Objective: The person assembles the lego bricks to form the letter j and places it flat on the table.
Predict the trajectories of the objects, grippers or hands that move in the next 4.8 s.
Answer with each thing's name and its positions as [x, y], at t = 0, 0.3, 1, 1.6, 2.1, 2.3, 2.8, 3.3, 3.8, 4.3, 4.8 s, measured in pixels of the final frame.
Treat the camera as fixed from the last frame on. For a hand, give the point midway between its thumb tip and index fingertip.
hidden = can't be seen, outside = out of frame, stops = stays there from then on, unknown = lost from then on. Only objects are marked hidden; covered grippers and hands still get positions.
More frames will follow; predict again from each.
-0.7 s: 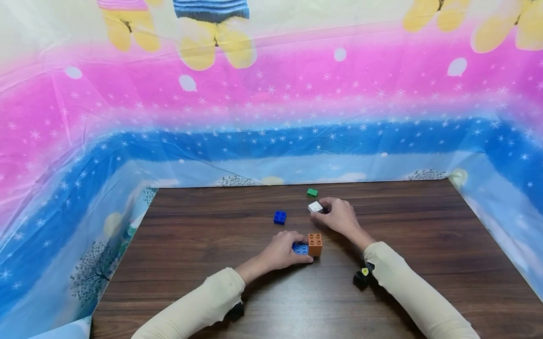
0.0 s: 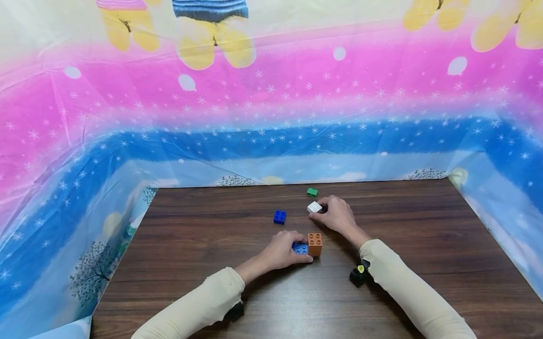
white square lego brick: [315, 207] [315, 207] [315, 206] [317, 211] [317, 219] [316, 224] [314, 232] [315, 234] stops
right hand: [307, 207] [308, 206] [308, 204] [309, 208] [308, 217] [307, 221] [307, 228] [307, 230] stops

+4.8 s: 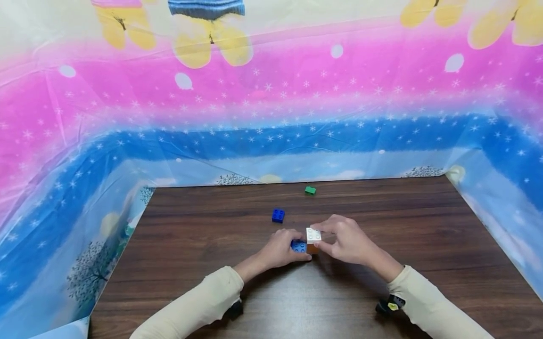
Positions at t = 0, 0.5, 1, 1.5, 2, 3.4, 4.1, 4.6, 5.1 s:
dark blue square lego brick: [278, 216] [278, 216] [278, 216] [278, 216] [278, 216] [278, 216] [279, 215] [284, 211] [289, 208]
right hand: [305, 231] [306, 233] [305, 230] [308, 212] [299, 208] [275, 213] [274, 214] [279, 209] [283, 206]

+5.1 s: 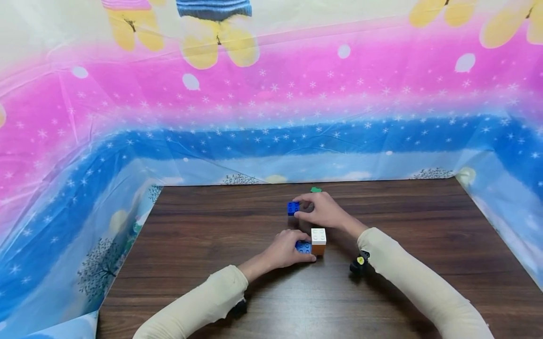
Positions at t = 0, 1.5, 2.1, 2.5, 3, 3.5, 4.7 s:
dark blue square lego brick: [294, 208] [309, 220] [316, 227] [318, 230] stops
right hand: [288, 206] [303, 217] [310, 223] [312, 227] stops

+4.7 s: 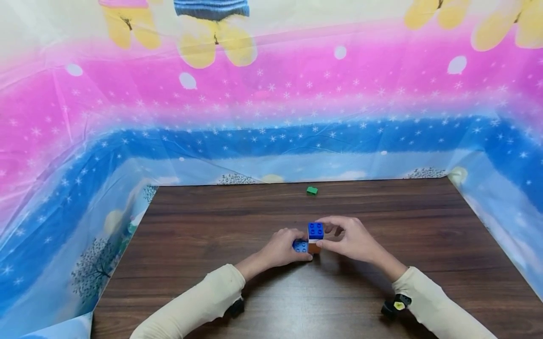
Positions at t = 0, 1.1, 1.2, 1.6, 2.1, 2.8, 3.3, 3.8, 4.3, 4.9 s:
white square lego brick: [313, 241] [314, 241] [314, 240] [313, 235] [312, 222] [312, 215] stops
dark blue square lego brick: [316, 231] [317, 230] [316, 230] [315, 223] [314, 212] [313, 205] stops
orange and blue lego assembly: [307, 248] [305, 248] [305, 248] [305, 247] [305, 243] [305, 241] stops
left hand: [304, 246] [287, 242] [287, 242] [286, 240] [286, 236] [285, 231] stops
right hand: [309, 230] [309, 230] [309, 230] [309, 223] [308, 211] [307, 206] [307, 206] stops

